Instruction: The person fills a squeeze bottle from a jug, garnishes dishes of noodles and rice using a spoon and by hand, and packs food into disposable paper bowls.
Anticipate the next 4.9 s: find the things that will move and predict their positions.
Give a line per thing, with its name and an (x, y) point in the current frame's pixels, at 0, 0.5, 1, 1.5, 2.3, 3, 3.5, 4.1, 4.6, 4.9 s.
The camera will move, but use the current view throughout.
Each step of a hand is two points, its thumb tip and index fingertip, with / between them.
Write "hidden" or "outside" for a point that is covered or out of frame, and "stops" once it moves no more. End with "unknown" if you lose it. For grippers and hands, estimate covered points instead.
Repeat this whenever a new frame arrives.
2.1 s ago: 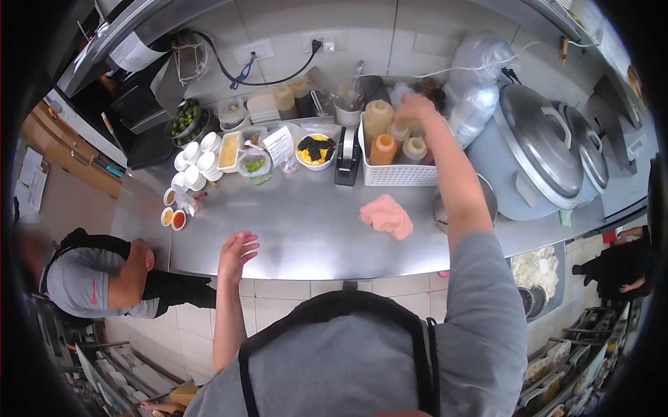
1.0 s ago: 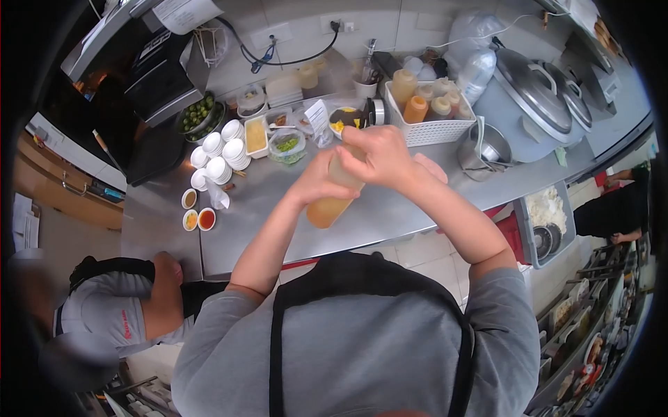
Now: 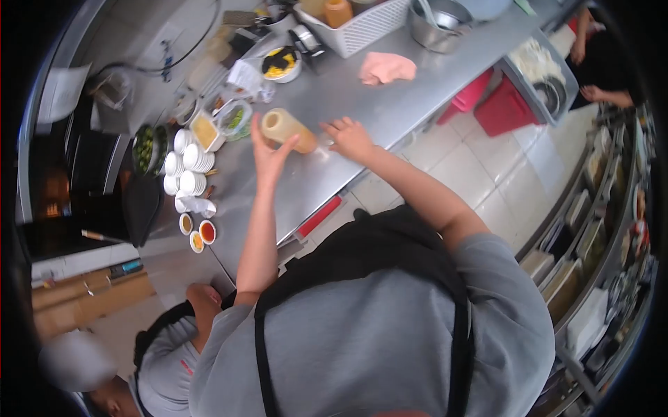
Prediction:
large translucent plastic jug: hidden hidden hidden hidden (440, 146) (515, 139) (531, 142) (537, 132) (453, 94) (387, 74)
white jug cap: hidden hidden hidden hidden (438, 125) (508, 95) (524, 91) (519, 67) hidden hidden
left hand: (296, 134)/(263, 112) (438, 145)/(431, 99) (417, 129)/(413, 95) (409, 129)/(406, 94) (411, 126)/(412, 93) (416, 129)/(412, 95) (432, 124)/(420, 102) (498, 101)/(488, 73) (461, 28)/(439, 18) (412, 9)/(365, 1)
right hand: (333, 146)/(324, 125) (459, 167)/(466, 156) (466, 200)/(468, 200) (423, 121)/(426, 116) (439, 139)/(440, 143) (518, 114)/(514, 127) (537, 119)/(532, 128) (544, 104)/(535, 113) (465, 59)/(462, 76) (402, 45)/(401, 60)

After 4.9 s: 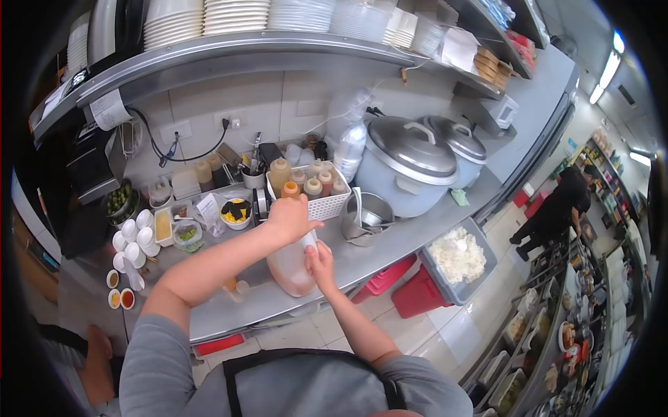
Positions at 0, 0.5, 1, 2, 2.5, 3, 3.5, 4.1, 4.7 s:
large translucent plastic jug: (293, 261) (285, 241) (276, 240) (243, 260) (240, 258) (236, 256) (237, 254) stops
white jug cap: hidden hidden (225, 172) (186, 238) (187, 237) (188, 236) hidden hidden (189, 236)
left hand: (322, 222)/(297, 207) (281, 208)/(300, 202) (231, 176)/(229, 159) (186, 237)/(186, 230) stops
right hand: (310, 243)/(307, 253) (298, 249)/(307, 228) (293, 235)/(292, 218) (241, 248)/(236, 237) (236, 246)/(228, 235) (232, 245)/(224, 234) (233, 243)/(225, 233) stops

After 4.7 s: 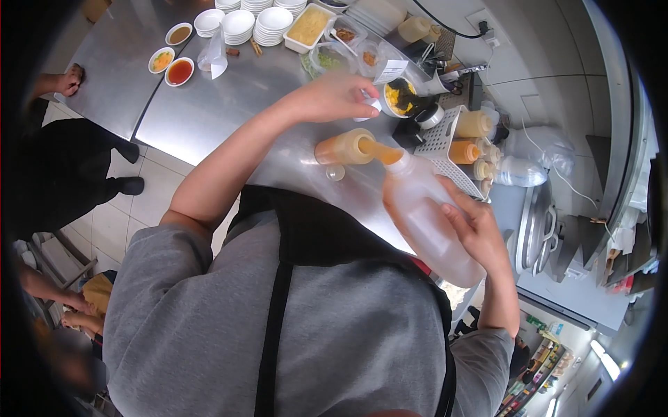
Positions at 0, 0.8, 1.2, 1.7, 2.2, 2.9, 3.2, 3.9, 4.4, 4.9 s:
large translucent plastic jug: (431, 218) (432, 217) (427, 212) (423, 206) (425, 207) (430, 254) (442, 282) (419, 315) (345, 288) hidden
white jug cap: (371, 104) (370, 105) (370, 106) (371, 104) (424, 140) (459, 202) (479, 235) (429, 294) (352, 269) hidden
right hand: (444, 207)/(443, 178) (446, 205)/(445, 175) (441, 201)/(440, 170) (436, 197)/(434, 166) (447, 204)/(451, 177) (448, 252)/(460, 229) (459, 290)/(468, 274) (420, 321)/(423, 313) (344, 278)/(344, 283) (357, 223)/(357, 227)

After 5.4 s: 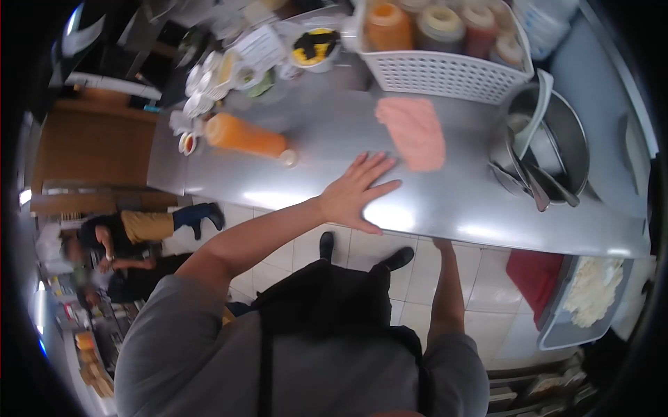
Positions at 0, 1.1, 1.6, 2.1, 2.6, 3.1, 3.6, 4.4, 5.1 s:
squeeze bottle of orange sauce: (245, 137) (244, 135) (252, 143) (260, 137) (252, 132) (267, 132) (228, 150) (165, 176) (210, 143)
squeeze bottle nozzle cap: (289, 157) (213, 108) (208, 132) (206, 133) (200, 130) (237, 120) (199, 146) (143, 177) (186, 139)
pink cleaning cloth: (412, 132) (412, 132) (412, 132) (412, 132) (412, 132) (412, 132) (410, 182) (209, 191) (392, 142)
left hand: (379, 229)/(398, 179) (207, 151)/(194, 117) (211, 147)/(216, 112) (224, 149)/(228, 109) (218, 140)/(212, 101) (242, 135)/(227, 106) (204, 152)/(196, 133) (147, 176)/(140, 165) (191, 147)/(183, 127)
right hand: (429, 222)/(433, 213) (212, 111)/(209, 90) (203, 130)/(209, 127) (198, 141)/(203, 121) (192, 137)/(197, 110) (244, 108)/(271, 100) (379, 175)/(399, 148) (205, 206)/(191, 187) (344, 132)/(366, 98)

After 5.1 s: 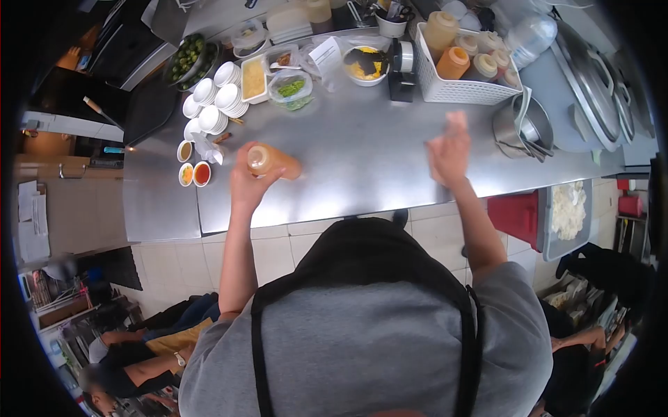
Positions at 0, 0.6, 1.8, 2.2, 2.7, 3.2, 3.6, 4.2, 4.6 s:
squeeze bottle of orange sauce: (273, 162) (230, 231) (252, 162) (411, 47) (537, 61) (537, 41) (475, 11) (471, 41) (471, 41)
squeeze bottle nozzle cap: (257, 158) (211, 239) (234, 152) (365, 4) outside outside outside (474, 32) (474, 32)
pink cleaning cloth: (451, 141) (256, 138) (330, 197) (469, 235) (530, 266) (539, 248) (540, 225) (506, 248) (529, 214)
white plate of fried rice: hidden hidden (440, 155) (440, 155) (440, 155) (440, 155) (440, 155) (440, 155) (411, 150)
left hand: (281, 164)/(258, 142) (225, 234)/(202, 224) (253, 159)/(234, 141) (409, 25)/(386, 5) (553, 58)/(539, 33) (554, 32)/(540, 16) (493, 11)/outside (459, 30)/(453, 7) (364, 143)/(361, 136)
right hand: (432, 138)/(453, 114) (252, 149)/(246, 127) (339, 192)/(334, 185) (485, 195)/(470, 207) (552, 257)/(543, 259) (559, 241)/(550, 242) (557, 218)/(553, 218) (532, 234)/(532, 233) (545, 192)/(546, 191)

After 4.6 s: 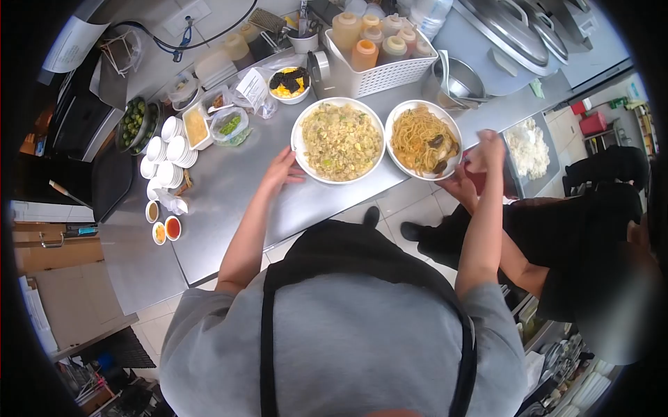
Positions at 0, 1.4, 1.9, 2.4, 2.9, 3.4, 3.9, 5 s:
pink cleaning cloth: (477, 158) (395, 121) stops
white plate of fried rice: (338, 141) (246, 183) stops
metal spoon: hidden hidden (469, 93) (346, 127) (323, 128) (322, 131) (363, 138) (368, 170)
left hand: (296, 149)/(294, 146) (208, 207)/(205, 209) (192, 210)/(191, 211) (194, 212)/(193, 209) (190, 217)/(188, 214) (194, 209)/(193, 206) (199, 196)/(196, 191) (210, 187)/(205, 179)
right hand: (484, 132)/(485, 132) (455, 86)/(456, 86) (479, 82)/(475, 79) (361, 132)/(350, 128) (349, 132)/(337, 131) (350, 134)/(343, 133) (387, 143)/(376, 136) (391, 149)/(388, 150)

